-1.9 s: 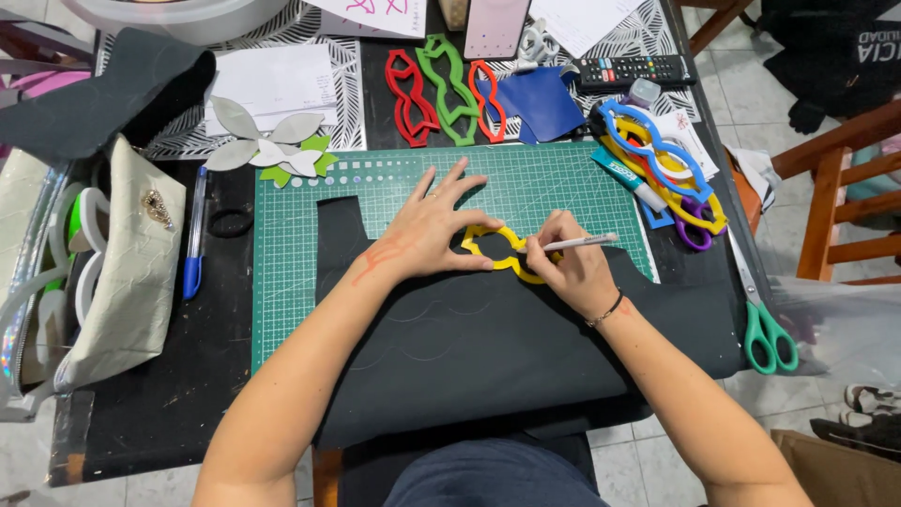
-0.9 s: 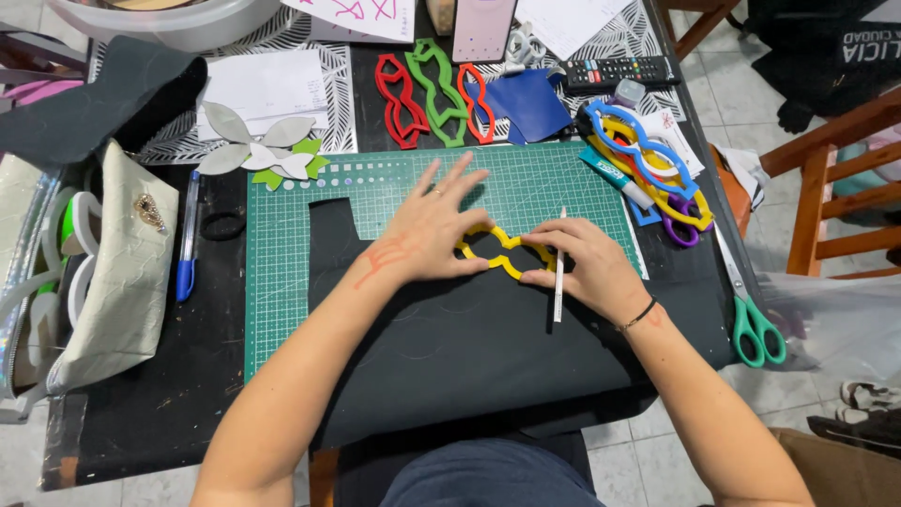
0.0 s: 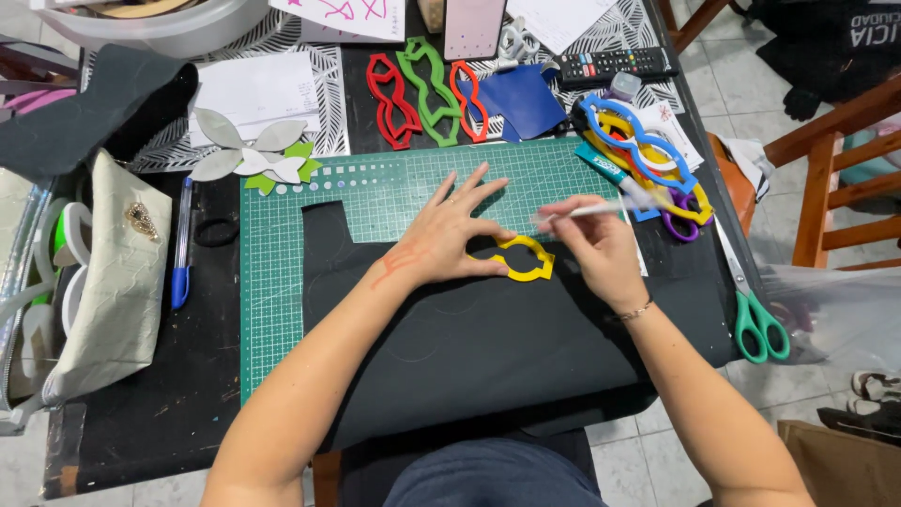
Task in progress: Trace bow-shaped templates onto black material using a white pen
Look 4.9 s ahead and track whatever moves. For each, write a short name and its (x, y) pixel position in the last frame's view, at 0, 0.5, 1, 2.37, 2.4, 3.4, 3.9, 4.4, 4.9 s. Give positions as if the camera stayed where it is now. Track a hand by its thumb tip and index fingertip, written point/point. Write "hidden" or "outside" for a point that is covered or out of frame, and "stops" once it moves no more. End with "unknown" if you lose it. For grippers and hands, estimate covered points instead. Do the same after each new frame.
white pencil: (591, 210) (569, 234) (567, 236) (597, 252) (596, 251) (598, 240) (559, 230) (575, 226) (556, 228)
right hand: (552, 219)/(552, 209) (517, 240)/(541, 239) (517, 242)/(536, 245) (554, 247)/(572, 258) (554, 247)/(572, 258) (550, 242)/(566, 252) (513, 238)/(531, 244) (533, 243)/(552, 245) (512, 236)/(529, 243)

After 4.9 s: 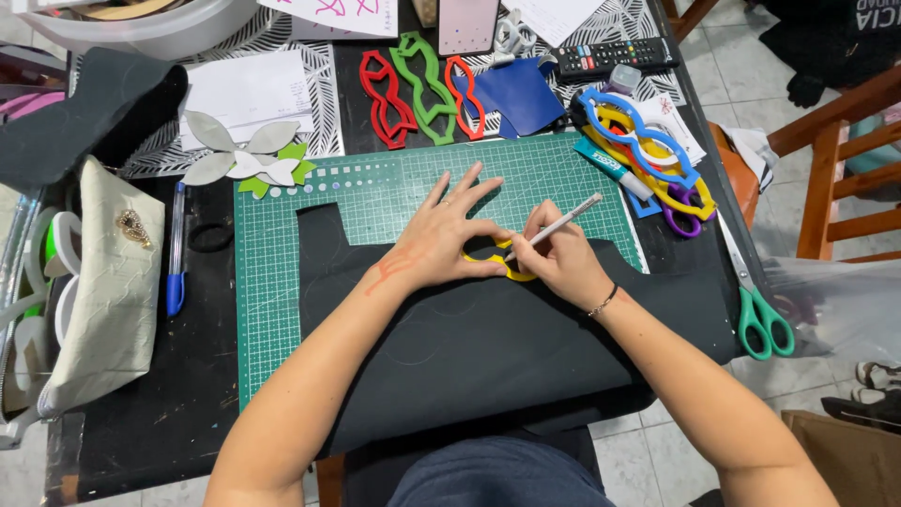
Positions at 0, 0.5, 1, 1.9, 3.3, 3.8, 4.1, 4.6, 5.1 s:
yellow bow template: (503, 256) (504, 256) (502, 255) (635, 214) (556, 316) stops
white pencil: (555, 227) (555, 223) (586, 256) (726, 257) (606, 257) (605, 263) (604, 263) (600, 262) (614, 255)
left hand: (505, 274)/(506, 239) (506, 275)/(507, 240) (508, 275)/(510, 233) (502, 346)/(503, 311) (531, 346)/(510, 290) stops
right hand: (510, 236)/(527, 243) (511, 234)/(528, 238) (551, 224)/(540, 214) (679, 246)/(692, 218) (558, 253)/(574, 258) (552, 255)/(569, 263) (550, 256)/(568, 263) (547, 259)/(566, 264) (564, 247)/(581, 254)

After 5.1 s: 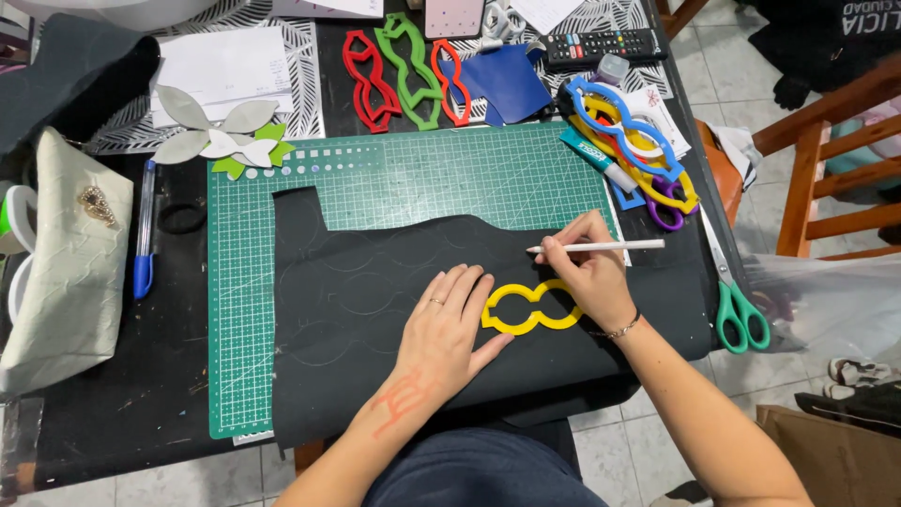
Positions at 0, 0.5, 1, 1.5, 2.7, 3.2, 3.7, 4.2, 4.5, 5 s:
yellow bow template: (536, 307) (536, 307) (536, 307) (536, 307) (564, 251) (563, 248) (560, 250) (563, 250) stops
white pencil: (595, 246) (591, 248) (583, 250) (676, 271) (650, 263) (651, 254) (647, 258) (648, 263) stops
left hand: (510, 335)/(489, 280) (510, 335)/(489, 280) (511, 336)/(490, 279) (510, 335)/(487, 281) (518, 295)/(502, 239) (512, 270)/(507, 233) (509, 270)/(507, 232) (510, 259)/(511, 230) stops
right hand: (546, 238)/(563, 245) (541, 239)/(559, 247) (533, 241)/(552, 247) (649, 217)/(649, 214) (607, 262)/(609, 239) (605, 258)/(606, 234) (604, 263)/(606, 240) (605, 266)/(608, 240) (608, 269)/(612, 243) (607, 268)/(613, 246)

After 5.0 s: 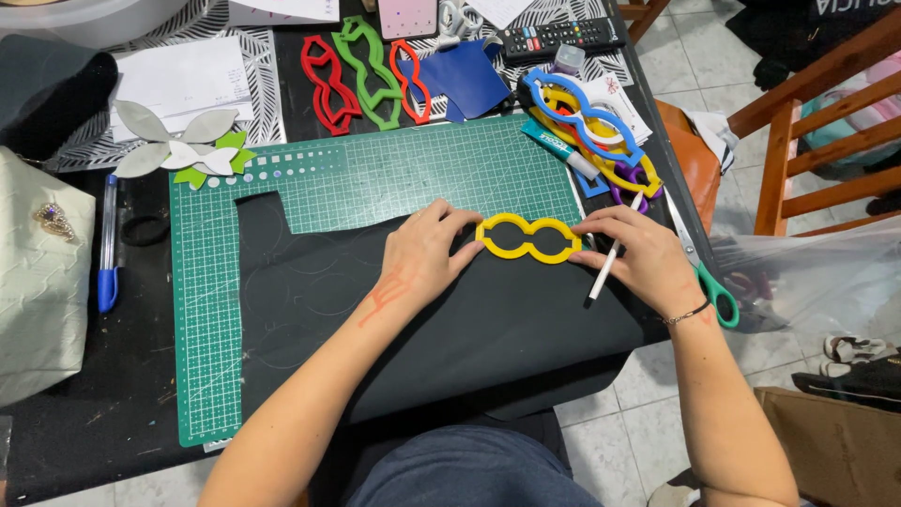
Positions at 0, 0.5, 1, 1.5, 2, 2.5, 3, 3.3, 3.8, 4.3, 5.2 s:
white pencil: (614, 249) (609, 250) (649, 245) (705, 184) (598, 62) (504, 186) (585, 172) (545, 177) (515, 181) (515, 191) (523, 202)
small clear-and-purple pencil sharpener: (569, 61) (569, 61) (569, 61) (569, 61) (571, 54) (462, 180) (462, 184) (463, 190) (458, 194) stops
left hand: (478, 247)/(479, 222) (504, 261)/(501, 214) (516, 259)/(512, 213) (514, 259)/(512, 211) (485, 196)/(481, 167) (474, 203)/(455, 143) (482, 204)/(458, 178) (485, 206)/(463, 180) (487, 213)/(469, 181) (482, 221)/(470, 182) (464, 204)/(469, 167)
right hand: (571, 254)/(575, 231) (572, 258)/(578, 234) (613, 218)/(593, 197) (656, 166)/(660, 152) (561, 65)/(564, 38) (455, 193)/(457, 157) (546, 138)/(550, 150) (496, 177)/(534, 161) (482, 215)/(505, 122) (494, 194)/(505, 188) (491, 205)/(501, 201)

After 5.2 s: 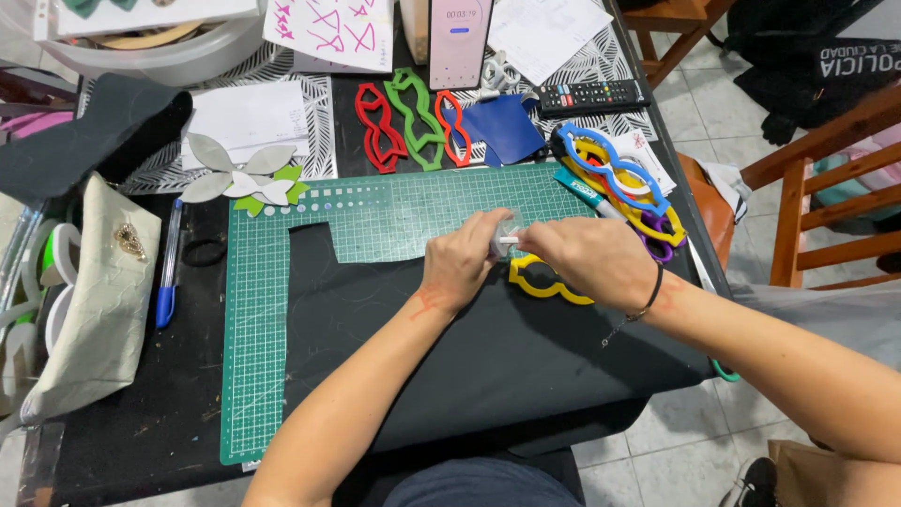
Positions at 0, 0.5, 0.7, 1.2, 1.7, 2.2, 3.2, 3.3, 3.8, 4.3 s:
white pencil: (560, 245) (564, 271) (567, 279) (578, 288) (570, 210) (529, 206) (610, 116) (652, 203) (638, 289) (616, 296)
small clear-and-purple pencil sharpener: (503, 238) (505, 245) (513, 241) (500, 238) (496, 233) (493, 230) (487, 130) stops
left hand: (501, 243)/(510, 210) (511, 234)/(524, 217) (512, 229)/(526, 216) (514, 229)/(509, 214) (517, 231)/(504, 215) (503, 236)/(493, 173) (492, 216)/(497, 207) (497, 217)/(501, 208) (523, 267)/(526, 233) (535, 295)/(536, 252)
right hand: (530, 246)/(539, 243) (532, 250)/(538, 290) (532, 248)/(571, 285) (557, 265)/(573, 292) (527, 220)/(522, 207) (490, 248)/(496, 204) (601, 136)/(592, 107) (664, 156)/(640, 140) (594, 285)/(621, 267) (579, 302)/(603, 279)

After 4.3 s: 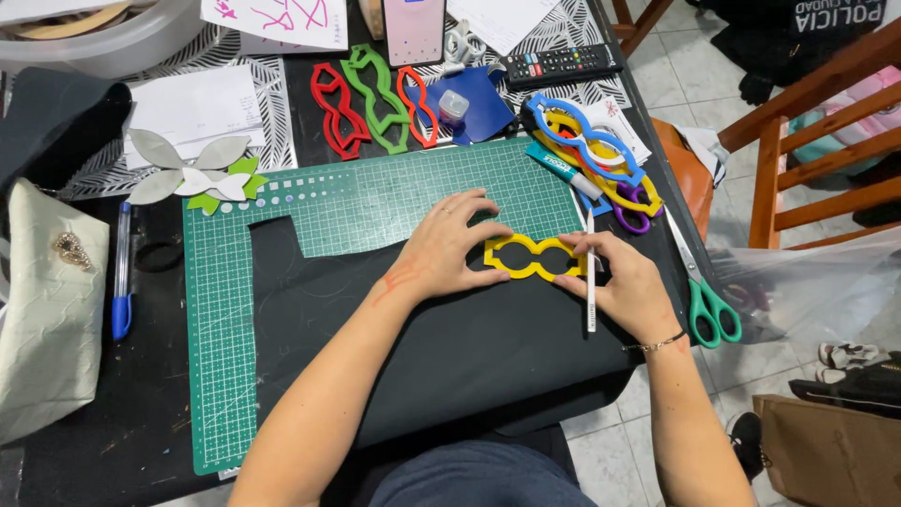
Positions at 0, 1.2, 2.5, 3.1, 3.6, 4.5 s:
white pencil: (591, 273) (577, 221) (553, 240) (554, 238) (552, 238) (559, 236)
right hand: (554, 282)/(578, 257) (533, 239)/(538, 226) (503, 246)/(521, 245) (505, 242)/(522, 245) (504, 247)/(520, 248) (511, 249)/(530, 249)

